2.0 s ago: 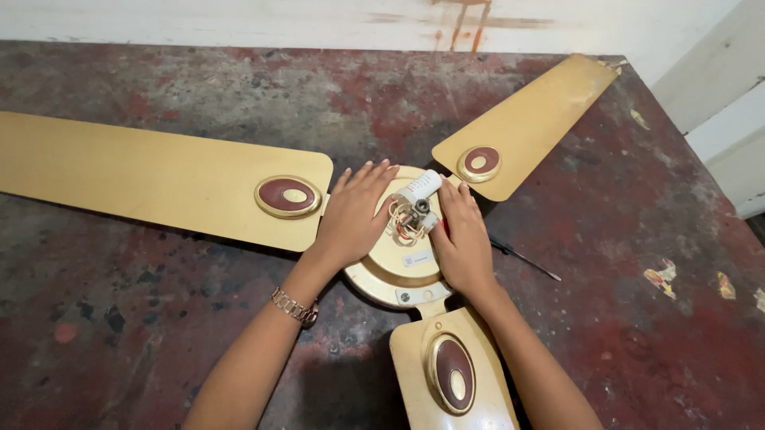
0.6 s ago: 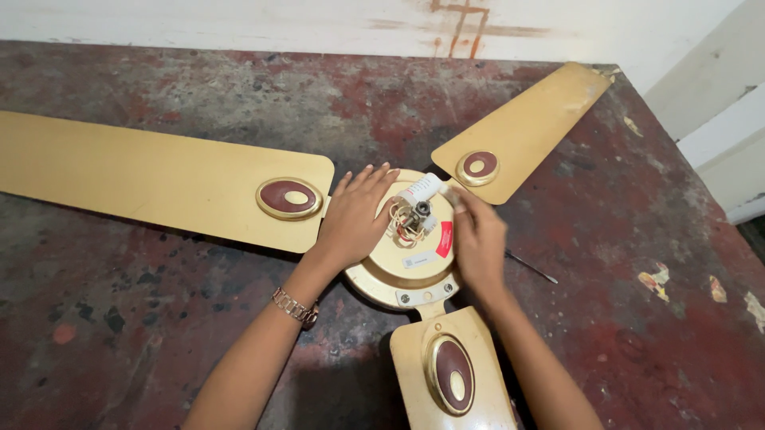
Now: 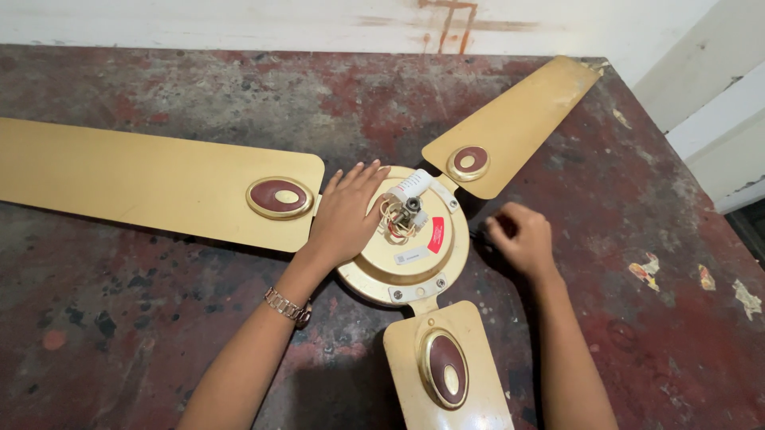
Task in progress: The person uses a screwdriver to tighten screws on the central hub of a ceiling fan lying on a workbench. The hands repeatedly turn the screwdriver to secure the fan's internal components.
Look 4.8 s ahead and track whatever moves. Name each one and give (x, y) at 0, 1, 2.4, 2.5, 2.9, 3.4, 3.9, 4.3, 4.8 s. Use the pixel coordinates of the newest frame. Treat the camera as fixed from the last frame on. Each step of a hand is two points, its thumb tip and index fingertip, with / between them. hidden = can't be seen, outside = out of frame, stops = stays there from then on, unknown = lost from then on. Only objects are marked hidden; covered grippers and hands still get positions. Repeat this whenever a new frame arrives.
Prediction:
black-handled screwdriver: (483, 235) (508, 229) (444, 246) (448, 246) (447, 248) (433, 255) (430, 257) (431, 256) (441, 255)
left hand: (385, 199)/(385, 168) (379, 192)/(383, 165) (432, 234)/(446, 211) (438, 239)/(448, 220) (440, 238)/(447, 220) (449, 262)/(448, 226) (450, 270)/(428, 235) (445, 268)/(429, 236) (447, 273)/(442, 224)
right hand: (490, 220)/(497, 219) (518, 207)/(504, 190) (448, 249)/(447, 230) (448, 250)/(445, 232) (447, 251)/(446, 233) (441, 260)/(439, 240) (432, 266)/(434, 243) (441, 269)/(438, 246) (445, 265)/(441, 239)

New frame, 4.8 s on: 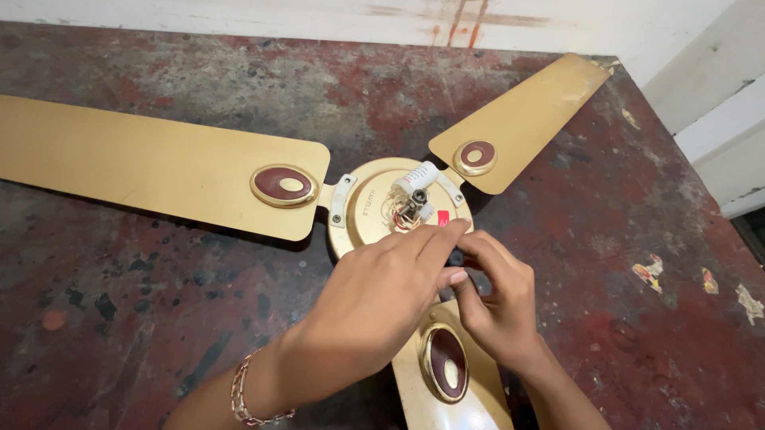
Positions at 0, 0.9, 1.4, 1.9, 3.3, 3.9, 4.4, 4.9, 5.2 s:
black-handled screwdriver: (454, 259) (450, 257) (457, 262) (456, 266) (449, 262) (447, 256) (448, 231) (446, 227) (438, 221)
left hand: (462, 280)/(458, 226) (458, 275)/(467, 234) (464, 282)/(476, 218) (464, 287)/(473, 223) (457, 274)/(448, 239) (457, 271)/(448, 242) (471, 242)/(454, 224) (465, 239)/(449, 223) (466, 228)/(454, 212)
right hand: (455, 267)/(452, 240) (440, 291)/(441, 246) (456, 283)/(443, 236) (456, 280)/(439, 243) (456, 278)/(438, 249) (449, 275)/(438, 247) (344, 377)/(325, 360) (255, 368)/(197, 377) (337, 331)/(300, 311)

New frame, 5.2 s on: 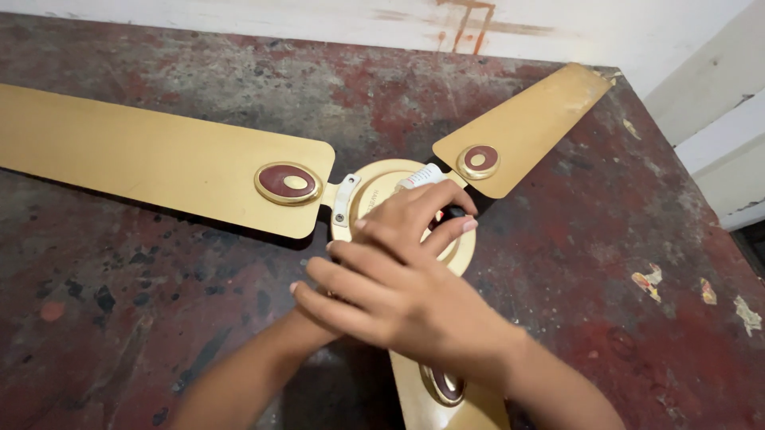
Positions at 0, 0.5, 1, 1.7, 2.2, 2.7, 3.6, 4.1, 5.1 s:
black-handled screwdriver: (449, 215) (413, 244) (416, 231) (422, 234) (429, 240) (431, 250) (431, 254) (430, 250) (435, 248)
left hand: (476, 222)/(464, 207) (432, 215)/(448, 197) (437, 188)/(447, 189) (434, 189)/(457, 189) (452, 206)/(460, 199) (458, 227)/(464, 216) (458, 247)/(433, 223) (457, 236)/(431, 218) (466, 250)/(433, 219)
right hand: (350, 316)/(318, 294) (379, 278)/(399, 233) (414, 232)/(448, 194) (419, 219)/(452, 166) (429, 229)/(464, 180) (430, 242)/(459, 196) (442, 250)/(446, 198) (428, 248)/(448, 194) (449, 256)/(440, 203)

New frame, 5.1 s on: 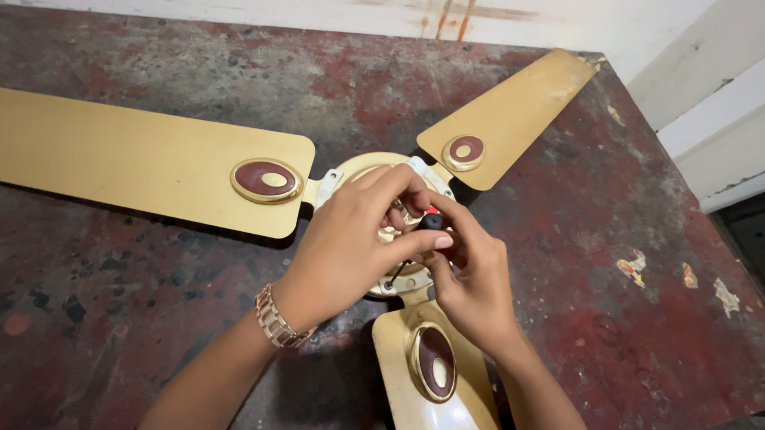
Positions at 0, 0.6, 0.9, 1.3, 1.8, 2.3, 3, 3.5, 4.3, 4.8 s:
black-handled screwdriver: (417, 242) (419, 241) (426, 237) (422, 242) (413, 258) (431, 245) (433, 241) (429, 243) (433, 249) (433, 250)
left hand: (448, 244)/(414, 213) (427, 243)/(433, 224) (434, 246)/(432, 221) (448, 261)/(433, 221) (431, 251)/(441, 234) (448, 262)/(440, 239) (439, 254)/(456, 233) (437, 256)/(445, 240) (450, 269)/(450, 233) (419, 248)/(440, 237)
right hand: (432, 249)/(422, 195) (409, 254)/(422, 215) (424, 249)/(428, 219) (437, 256)/(430, 221) (420, 265)/(421, 217) (426, 256)/(429, 225) (433, 264)/(434, 245) (424, 257)/(428, 226) (444, 264)/(434, 220) (425, 271)/(444, 178)

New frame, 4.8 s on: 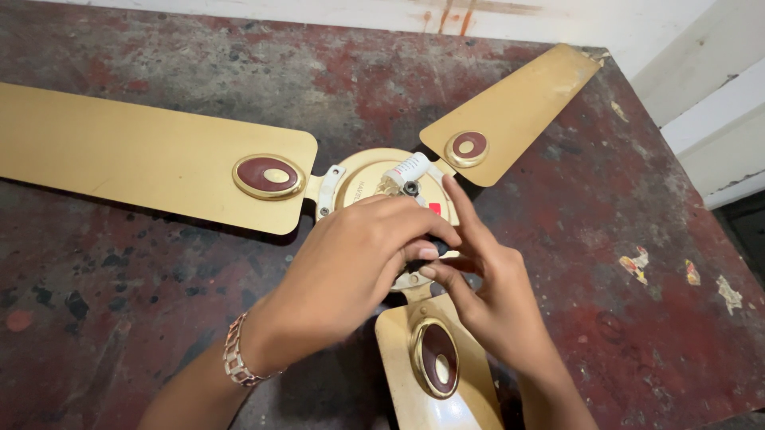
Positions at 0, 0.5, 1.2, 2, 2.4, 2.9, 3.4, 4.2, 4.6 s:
black-handled screwdriver: (435, 248) (442, 246) (432, 248) (432, 249) (439, 255) (451, 257) (441, 251) (434, 253) (435, 256)
left hand: (421, 247)/(443, 235) (442, 260)/(451, 220) (447, 266)/(440, 235) (442, 263)/(443, 242) (453, 274)/(447, 243) (456, 277)/(463, 238) (418, 259)/(458, 240) (459, 274)/(466, 240) (438, 266)/(449, 246)
right hand: (426, 269)/(446, 173) (435, 259)/(448, 186) (429, 267)/(433, 194) (431, 265)/(435, 207) (440, 272)/(439, 202) (449, 271)/(450, 197) (426, 266)/(459, 177) (437, 264)/(451, 184) (428, 274)/(449, 181)

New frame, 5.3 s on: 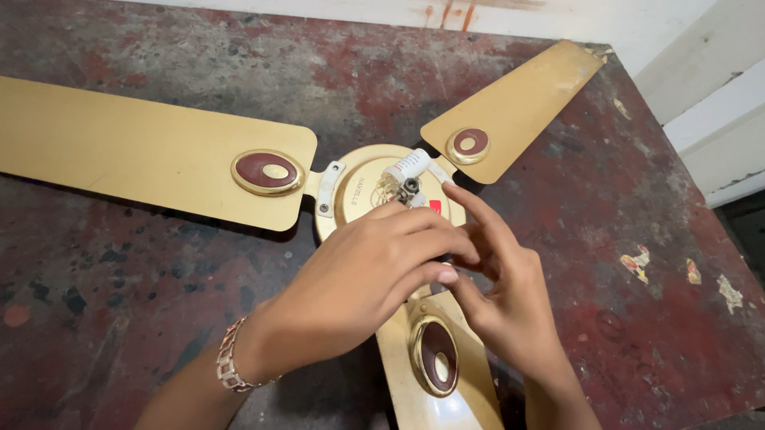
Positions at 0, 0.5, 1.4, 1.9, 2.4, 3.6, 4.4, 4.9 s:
black-handled screwdriver: (441, 259) (437, 255) (433, 244) (441, 251) stops
left hand: (457, 276)/(467, 254) (457, 283)/(445, 242) (456, 267)/(436, 227) (461, 273)/(453, 236) stops
right hand: (440, 270)/(451, 186) (445, 280)/(446, 188) (439, 268)/(436, 205) (446, 270)/(447, 207) (446, 267)/(446, 206) (446, 264)/(450, 193) stops

